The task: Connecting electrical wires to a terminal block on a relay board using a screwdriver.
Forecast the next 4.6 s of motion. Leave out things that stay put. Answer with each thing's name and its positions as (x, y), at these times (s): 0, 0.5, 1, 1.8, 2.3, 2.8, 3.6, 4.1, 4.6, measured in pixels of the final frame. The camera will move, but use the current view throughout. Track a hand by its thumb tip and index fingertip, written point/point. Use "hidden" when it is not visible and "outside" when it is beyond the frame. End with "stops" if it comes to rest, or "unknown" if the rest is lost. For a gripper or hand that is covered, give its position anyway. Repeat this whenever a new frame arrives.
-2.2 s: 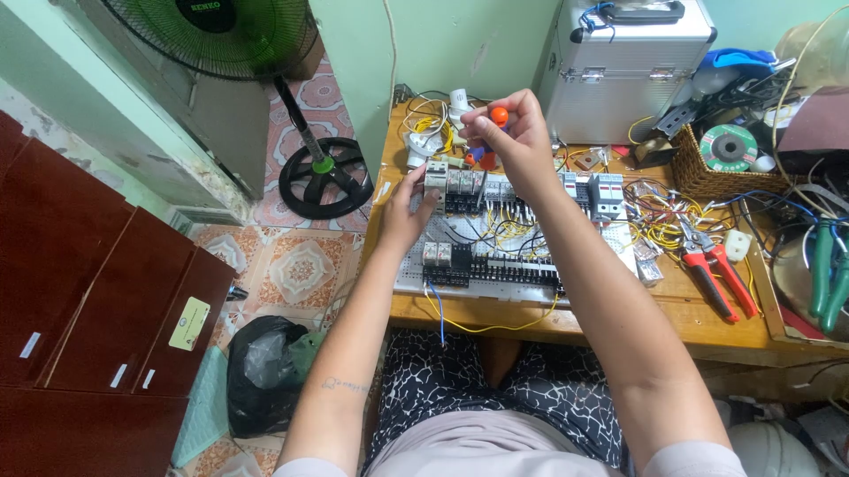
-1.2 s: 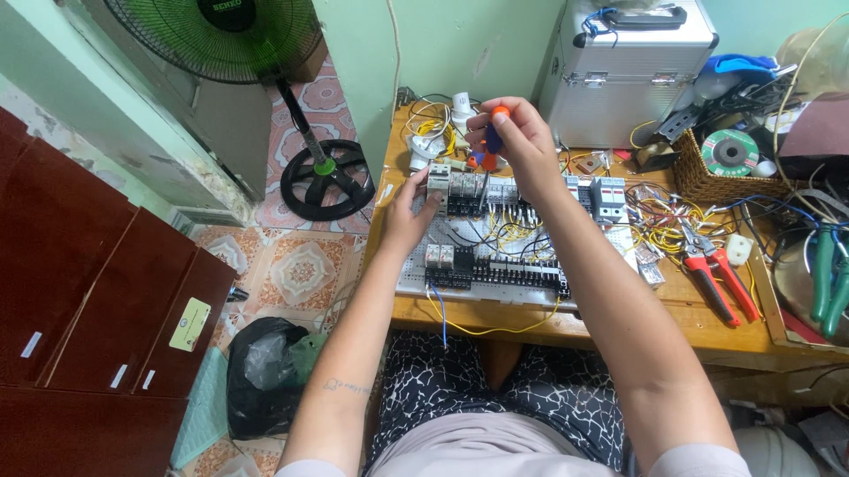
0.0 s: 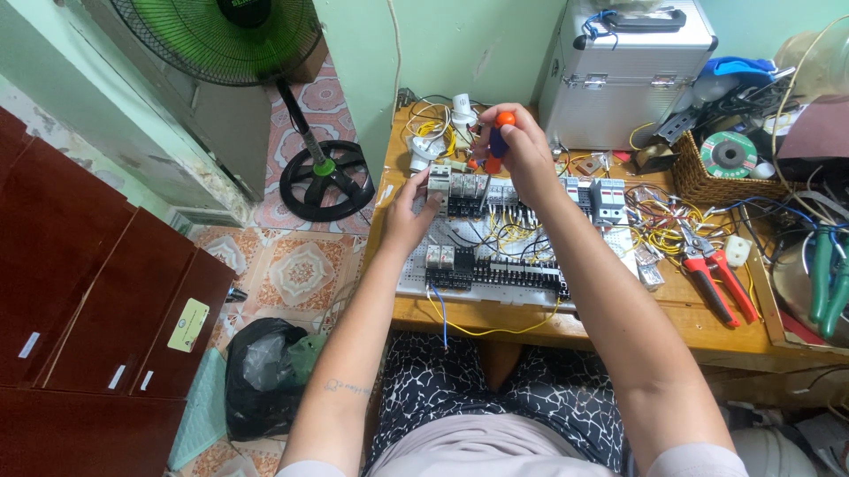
screwdriver with orange and blue handle: (497, 144) (505, 141) (495, 145) (498, 146) (491, 147) (499, 162) (522, 320) (492, 340) (482, 344)
right hand: (504, 125)/(485, 115) (482, 130)/(507, 119) (496, 129)/(482, 116) (498, 139)/(487, 103) (487, 140)/(476, 122) (493, 172)/(493, 142) (507, 328)/(523, 333) (490, 386)/(482, 367) (490, 363)/(471, 369)

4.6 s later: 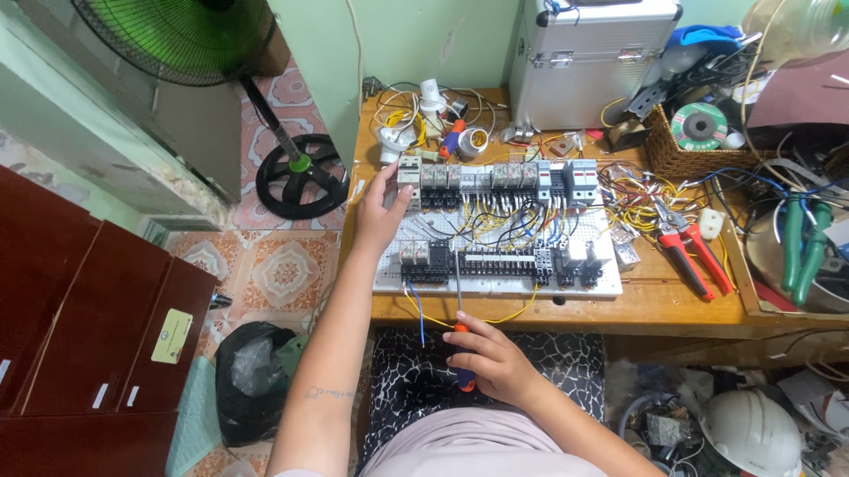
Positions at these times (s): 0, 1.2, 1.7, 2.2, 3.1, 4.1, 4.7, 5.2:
screwdriver with orange and blue handle: (462, 337) (461, 332) (463, 332) (464, 334) (465, 309) (462, 264) (465, 259) (469, 270)
left hand: (409, 187)/(397, 163) (409, 186)/(396, 163) (418, 197)/(393, 153) (422, 199)/(399, 154) (404, 185)/(400, 161) stops
right hand: (471, 354)/(452, 362) (463, 353)/(449, 358) (467, 352)/(451, 358) (465, 354)/(453, 359) (465, 322)/(451, 319) (466, 280)/(446, 274) (470, 272)/(451, 266) (468, 273)/(454, 264)

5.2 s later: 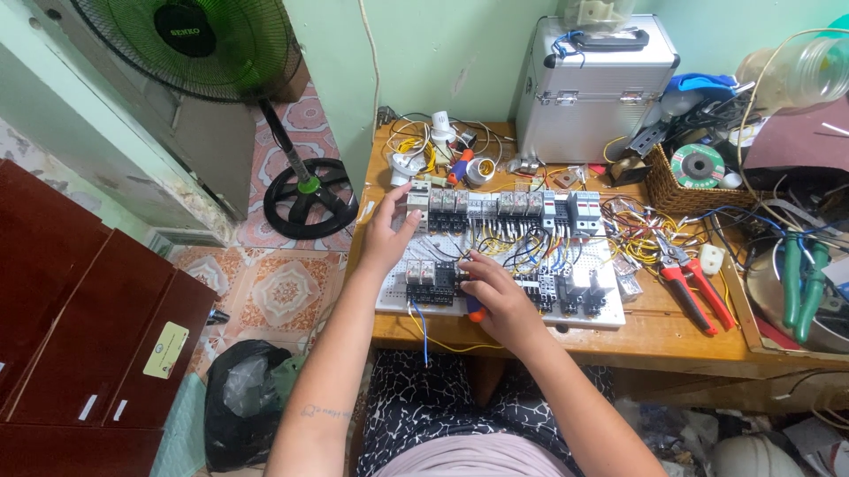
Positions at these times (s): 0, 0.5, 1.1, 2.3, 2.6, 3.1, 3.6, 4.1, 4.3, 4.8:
screwdriver with orange and blue handle: (474, 294) (474, 278) (498, 245) (463, 295) (433, 285) (388, 231) (391, 211) (392, 208) (394, 208) (402, 211)
left hand: (418, 212)/(410, 184) (418, 211)/(409, 184) (417, 214)/(407, 186) (413, 216)/(422, 208) (417, 221)/(426, 205) (385, 214)/(400, 210) (382, 206)/(393, 205) (385, 208)/(394, 205) (388, 209)/(397, 206) (393, 210)/(404, 207)
right hand: (472, 298)/(459, 287) (464, 279)/(461, 269) (483, 247)/(482, 247) (459, 296)/(446, 292) (423, 289)/(421, 282) (472, 188)/(463, 175) (477, 222)/(485, 210) (486, 212)/(483, 205) (480, 206)/(491, 201) (519, 162)/(519, 165)

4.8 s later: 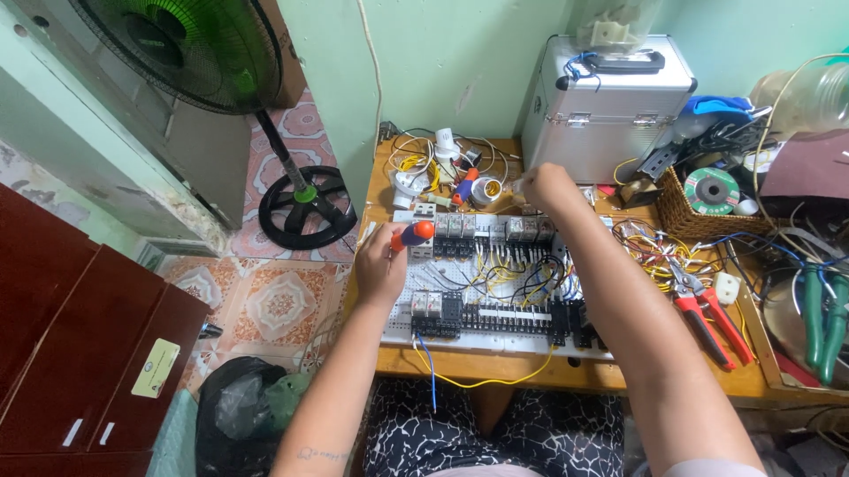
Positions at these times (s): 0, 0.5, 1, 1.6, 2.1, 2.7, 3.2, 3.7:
screwdriver with orange and blue handle: (407, 237) (410, 234) (403, 229) (409, 231) (405, 230) (407, 230) (395, 222) (376, 212)
left hand: (399, 236)/(409, 233) (399, 234)/(409, 233) (396, 233)/(404, 230) (398, 232)/(408, 229) (397, 233)/(407, 231) (399, 237)/(410, 231) (394, 230)/(405, 229) (387, 224)/(371, 214)
right hand: (527, 183)/(527, 185) (492, 246)/(499, 228) (500, 241)/(497, 237) (502, 208)/(497, 208) (504, 199)/(512, 201) (505, 234)/(511, 222) (489, 267)/(483, 256) (491, 271)/(497, 276)

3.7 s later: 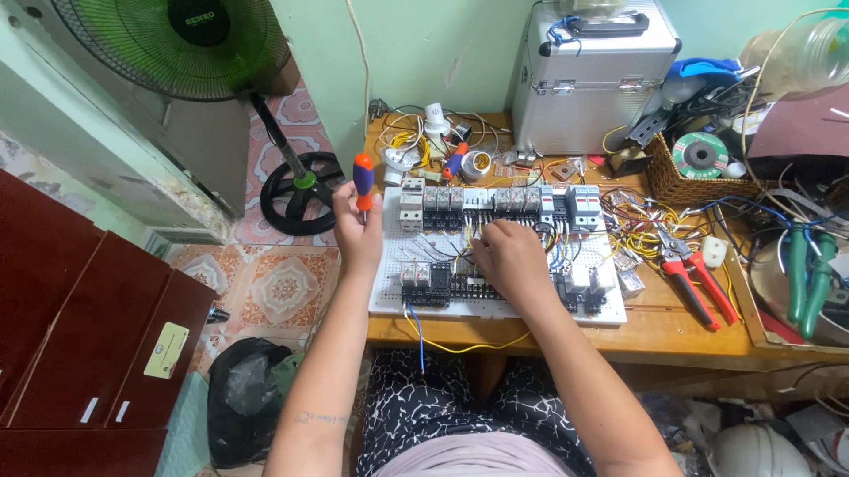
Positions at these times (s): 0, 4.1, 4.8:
left hand: (375, 198)/(359, 190) (366, 200)/(343, 179) (371, 201)/(350, 179)
right hand: (477, 243)/(484, 247) (655, 247)/(663, 236) (669, 206)/(660, 195)

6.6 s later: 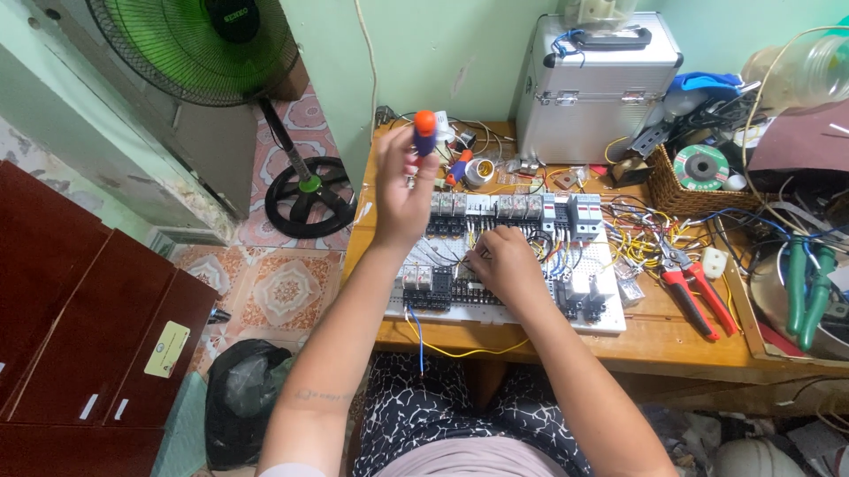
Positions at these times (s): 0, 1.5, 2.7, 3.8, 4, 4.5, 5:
screwdriver with orange and blue handle: (421, 146) (469, 163) (480, 160) (489, 144) hidden hidden hidden
left hand: (433, 154)/(425, 133) (479, 172)/(475, 127) (486, 138)/(493, 121) (494, 141)/(506, 116) (495, 138)/(499, 119) (508, 142)/(487, 142) (522, 150)/(491, 130)

